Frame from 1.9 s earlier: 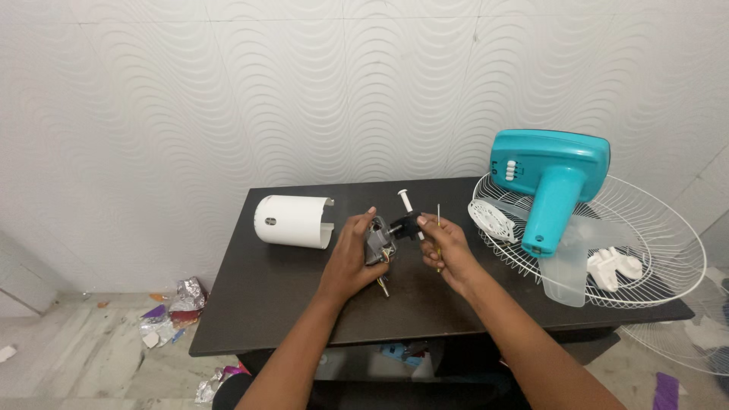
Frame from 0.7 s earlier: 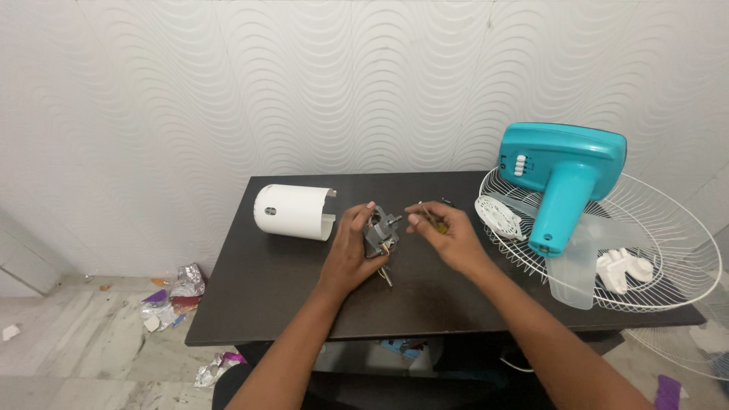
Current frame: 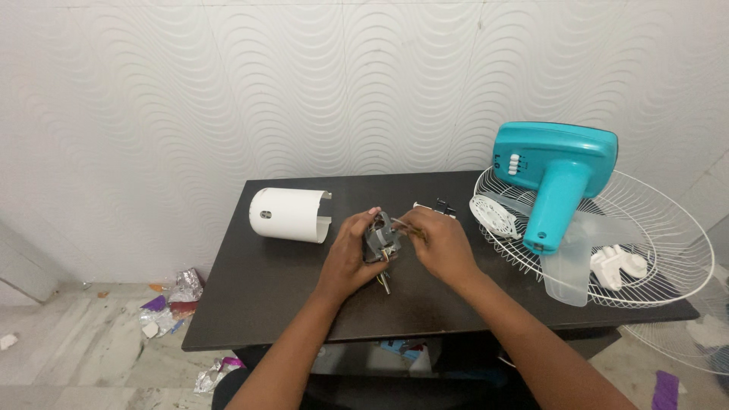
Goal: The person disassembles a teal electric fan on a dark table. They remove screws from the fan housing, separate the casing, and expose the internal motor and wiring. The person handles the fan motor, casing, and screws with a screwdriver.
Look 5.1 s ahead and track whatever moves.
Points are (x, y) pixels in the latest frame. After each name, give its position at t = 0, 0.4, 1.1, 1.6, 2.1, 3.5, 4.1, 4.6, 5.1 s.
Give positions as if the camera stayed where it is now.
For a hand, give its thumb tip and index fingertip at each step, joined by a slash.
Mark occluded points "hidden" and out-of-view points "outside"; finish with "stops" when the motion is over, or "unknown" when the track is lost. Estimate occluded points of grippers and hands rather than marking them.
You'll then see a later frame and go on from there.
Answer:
grey metal fan motor: (382, 237) (387, 237) (366, 219) (367, 224) (371, 227) (375, 234) stops
yellow-handled screwdriver: (411, 229) (427, 232) (418, 238) (412, 248) (410, 243) (421, 240) (414, 245) (412, 247) (404, 248)
left hand: (393, 262)/(375, 210) (399, 263)/(381, 216) (387, 237)/(338, 191) (392, 245)/(348, 193) (385, 252)/(363, 198) (392, 266)/(371, 208) (373, 226)/(365, 214) (374, 227)/(364, 213) (347, 215)/(351, 212)
right hand: (409, 232)/(400, 223) (412, 231)/(407, 215) (392, 244)/(392, 215) (389, 254)/(391, 228) (400, 242)/(394, 219) (414, 245)/(407, 231) (406, 248)/(398, 230) (396, 241)/(397, 223) (377, 259)/(393, 218)

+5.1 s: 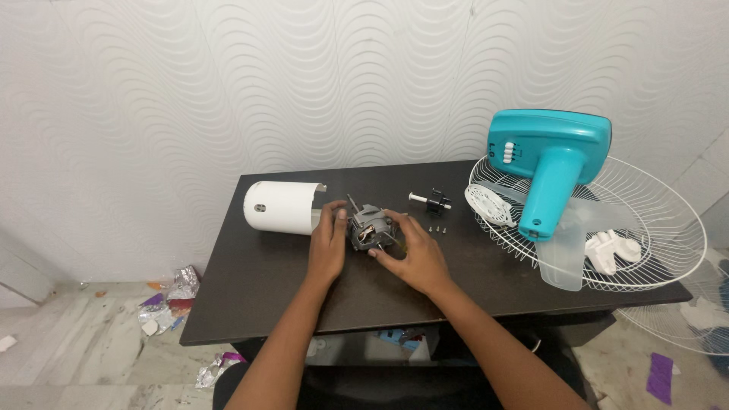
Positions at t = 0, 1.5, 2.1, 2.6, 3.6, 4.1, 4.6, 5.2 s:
grey metal fan motor: (371, 228) (611, 208) (651, 209) (629, 209) (636, 210) (675, 223) stops
yellow-handled screwdriver: (399, 243) hidden hidden hidden hidden (491, 232) (448, 223) (507, 189)
small metal screw: (444, 230) (444, 230) (444, 230) (444, 230) (444, 230) (444, 230) (443, 230) (488, 196)
left hand: (341, 211)/(345, 207) (369, 225)/(370, 215) (378, 232)/(376, 221) (379, 235)/(377, 221) (380, 241)/(380, 227) (416, 240)/(410, 225) (435, 232)/(433, 221) (434, 231)/(433, 224)
right hand: (371, 254)/(387, 212) (540, 231)/(602, 173) (623, 239)/(666, 192) (606, 238)/(636, 194) (623, 229)/(649, 191) (475, 233)/(472, 223) (444, 231)/(448, 227) (487, 198)/(492, 193)

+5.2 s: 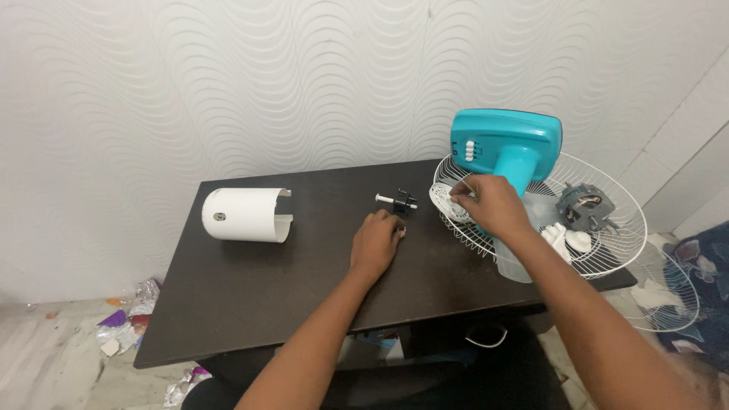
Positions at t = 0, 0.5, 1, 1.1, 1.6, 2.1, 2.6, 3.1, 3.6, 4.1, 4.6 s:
yellow-handled screwdriver: (470, 190) (481, 206) (471, 219) (472, 218) (452, 209) (462, 213) (464, 209) (458, 206) (462, 208) (471, 209) (465, 218)
small metal screw: hidden hidden hidden hidden hidden hidden hidden (414, 223) (440, 210) hidden hidden
left hand: (403, 233)/(402, 227) (402, 235)/(400, 229) (402, 234)/(402, 228) (403, 235)/(401, 227) (402, 235)/(401, 227) (402, 236)/(400, 229) (400, 234)/(400, 230) (415, 222)/(402, 188) (438, 209)/(421, 177) (404, 235)/(405, 211) (402, 231)/(399, 211)
right hand: (452, 200)/(457, 194) (482, 218)/(481, 217) (467, 229)/(470, 226) (468, 227)/(470, 224) (445, 214)/(449, 211) (467, 224)/(466, 222) (467, 222)/(462, 218) (439, 216)/(432, 205) (441, 215)/(443, 205) (469, 219)/(466, 213) (469, 230)/(470, 227)

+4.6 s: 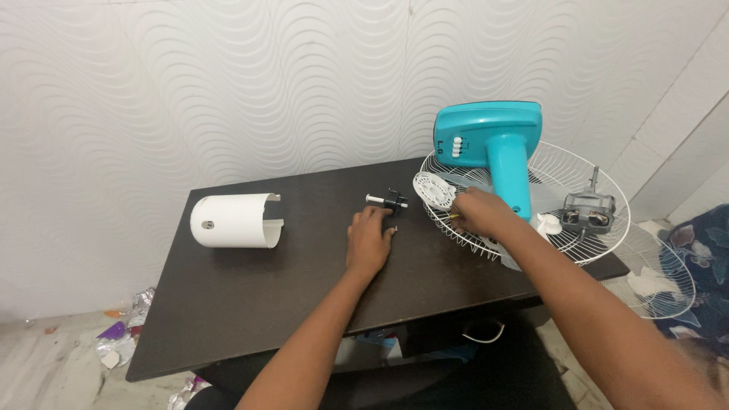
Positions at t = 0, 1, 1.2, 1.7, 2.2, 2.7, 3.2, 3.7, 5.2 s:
black gearbox with white knob: (392, 202) (392, 202) (392, 202) (392, 202) (392, 202) (392, 202) (390, 205) (381, 209) (557, 232)
yellow-handled screwdriver: (453, 215) (431, 208) (417, 218) (423, 212) (456, 209) (453, 214) (452, 207) (439, 217) (582, 249)
left hand: (392, 231)/(388, 212) (403, 227)/(399, 223) (405, 230)/(399, 203) (412, 233)/(402, 195) (409, 231)/(392, 193) (408, 230)/(392, 193) (396, 226)/(380, 191) (385, 219)/(377, 195) (379, 216)/(386, 212)
right hand: (458, 227)/(459, 224) (422, 218)/(420, 211) (407, 227)/(411, 221) (408, 230)/(415, 234) (457, 217)/(461, 213) (462, 224)/(460, 220) (458, 216)/(453, 208) (430, 224)/(432, 215) (575, 256)/(580, 245)

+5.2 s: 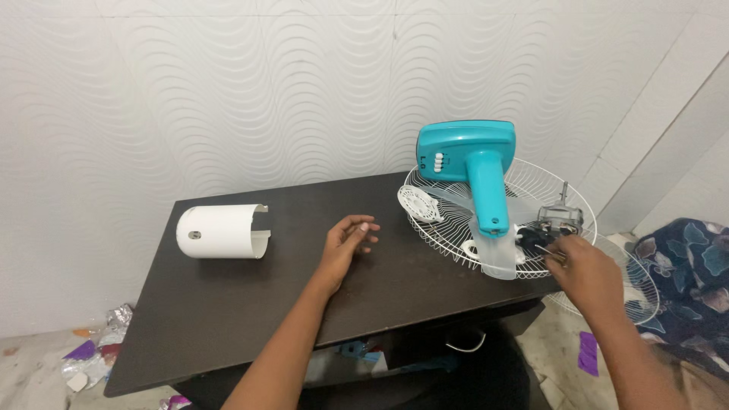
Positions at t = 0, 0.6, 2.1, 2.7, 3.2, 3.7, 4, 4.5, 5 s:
black gearbox with white knob: (532, 238) hidden (535, 255) stops
yellow-handled screwdriver: (555, 254) (528, 225) hidden hidden (364, 222) (381, 224) (375, 210) (370, 206) (405, 220)
white cylindrical motor casing: (222, 231) (222, 231) (222, 231) (222, 231) (222, 231) (209, 229) (210, 225) (220, 202) (332, 193)
teal fan base with black underside: (468, 157) (468, 157) (333, 195) (309, 205) (323, 205) (323, 224) (325, 211) (318, 214) (321, 223)
left hand: (366, 224)/(372, 220) (327, 245)/(326, 229) (320, 241)/(261, 212) (297, 243)/(261, 243) (312, 247)/(286, 243) (245, 274)/(231, 201) (238, 254)/(220, 203) (254, 226)/(183, 194) (374, 237)/(343, 188)
right hand: (549, 261)/(553, 250) (512, 224)/(521, 215) (373, 246)/(393, 209) (357, 237)/(371, 193) (337, 215)/(358, 200) (355, 221)/(358, 207) (354, 207)/(359, 194) (345, 209)/(363, 186) (367, 215)/(368, 198)

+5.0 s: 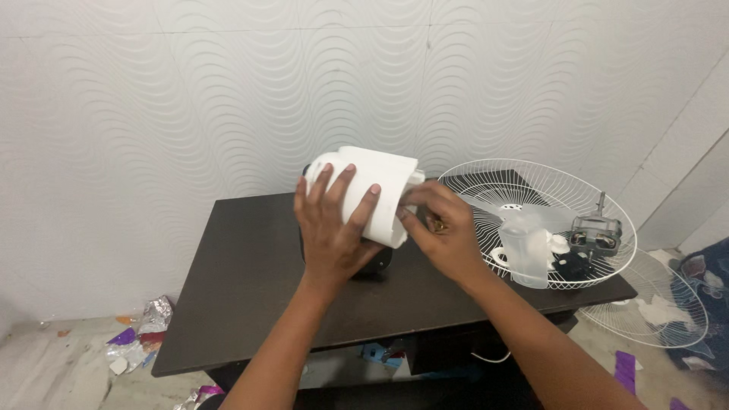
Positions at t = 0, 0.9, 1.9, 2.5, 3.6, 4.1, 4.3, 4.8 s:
yellow-handled screwdriver: (435, 223) (548, 178) (399, 242) (371, 273) (371, 274) (349, 262) stops
white cylindrical motor casing: (364, 194) (515, 173) (493, 173) stops
teal fan base with black underside: (353, 233) (353, 233) (332, 201) (344, 200) (345, 202) (342, 202) stops
left hand: (402, 239)/(374, 190) (342, 202)/(288, 171) (326, 224)/(312, 216) (343, 238)/(324, 212) (346, 238)/(326, 216) (342, 233)/(324, 222) stops
right hand: (397, 216)/(399, 200) (528, 173)/(524, 182) (393, 254)/(387, 232) (365, 277)/(360, 266) (360, 271)/(357, 264) (353, 268)/(349, 261) (359, 272)/(346, 261) (357, 275)/(351, 264)

